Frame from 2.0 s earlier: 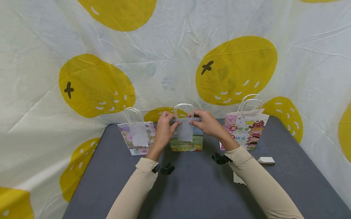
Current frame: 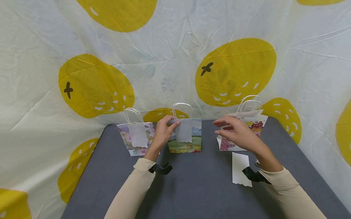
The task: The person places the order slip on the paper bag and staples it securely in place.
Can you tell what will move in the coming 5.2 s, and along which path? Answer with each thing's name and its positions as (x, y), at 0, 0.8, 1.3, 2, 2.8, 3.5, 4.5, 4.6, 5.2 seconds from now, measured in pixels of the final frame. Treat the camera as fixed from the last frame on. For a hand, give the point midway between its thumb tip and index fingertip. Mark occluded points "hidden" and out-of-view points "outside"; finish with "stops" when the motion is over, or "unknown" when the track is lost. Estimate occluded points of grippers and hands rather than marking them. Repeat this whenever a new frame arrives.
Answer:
small white stapler: (258, 163) (258, 163) (258, 163) (264, 162) (263, 162) (255, 155) (236, 149) (234, 146) (214, 120)
right hand: (219, 128) (249, 146) (264, 153) (271, 161) (270, 163) (262, 153) (240, 142) (237, 140) (218, 116)

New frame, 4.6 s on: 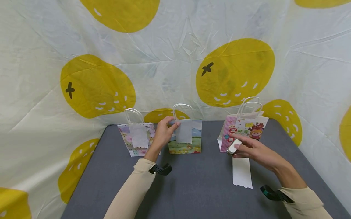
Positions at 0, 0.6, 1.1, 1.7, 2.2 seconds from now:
small white stapler: (235, 147) (215, 120) (205, 108) (188, 108) (185, 115)
right hand: (237, 141) (219, 117) (209, 104) (191, 104) (186, 111)

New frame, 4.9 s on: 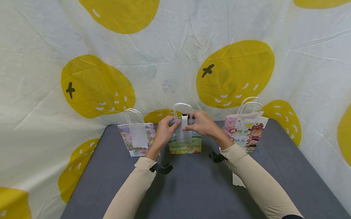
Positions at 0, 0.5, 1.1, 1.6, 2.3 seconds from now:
small white stapler: (184, 122) (185, 121) (186, 121) (190, 117) (196, 108)
right hand: (186, 125) (187, 124) (187, 123) (191, 117) (202, 110)

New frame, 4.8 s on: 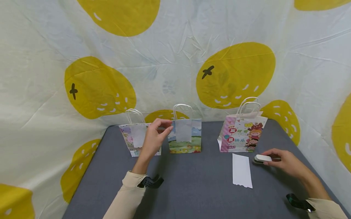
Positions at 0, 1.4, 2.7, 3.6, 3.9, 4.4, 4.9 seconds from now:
small white stapler: (262, 159) (268, 165) stops
white paper order slip: (242, 170) (242, 170) (242, 170) (242, 170) (242, 171) (243, 171) (243, 149)
left hand: (176, 126) (195, 142) (225, 157) (239, 159) (241, 160) (241, 161) (239, 147)
right hand: (267, 161) (270, 156) (266, 118) (260, 119) stops

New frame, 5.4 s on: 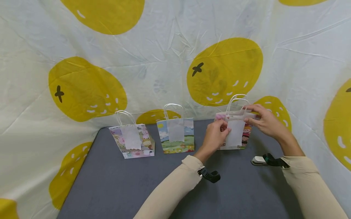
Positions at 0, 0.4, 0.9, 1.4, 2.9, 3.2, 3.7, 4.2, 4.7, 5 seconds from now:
white paper order slip: (235, 133) (235, 130) (233, 126) (233, 127) (232, 128) (231, 128) stops
left hand: (233, 129) (234, 126) (230, 120) stops
right hand: (248, 114) (245, 117) (244, 118) (245, 119) (256, 124) (260, 137) (265, 152) (266, 161) stops

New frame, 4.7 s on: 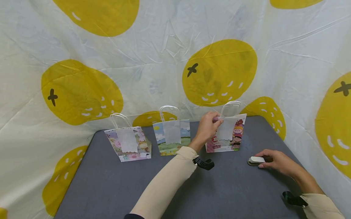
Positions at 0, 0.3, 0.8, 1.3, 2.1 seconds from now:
small white stapler: (256, 161) (256, 161) (255, 156) (256, 140) (251, 104)
right hand: (260, 163) (261, 163) (260, 157) (262, 140) (257, 101)

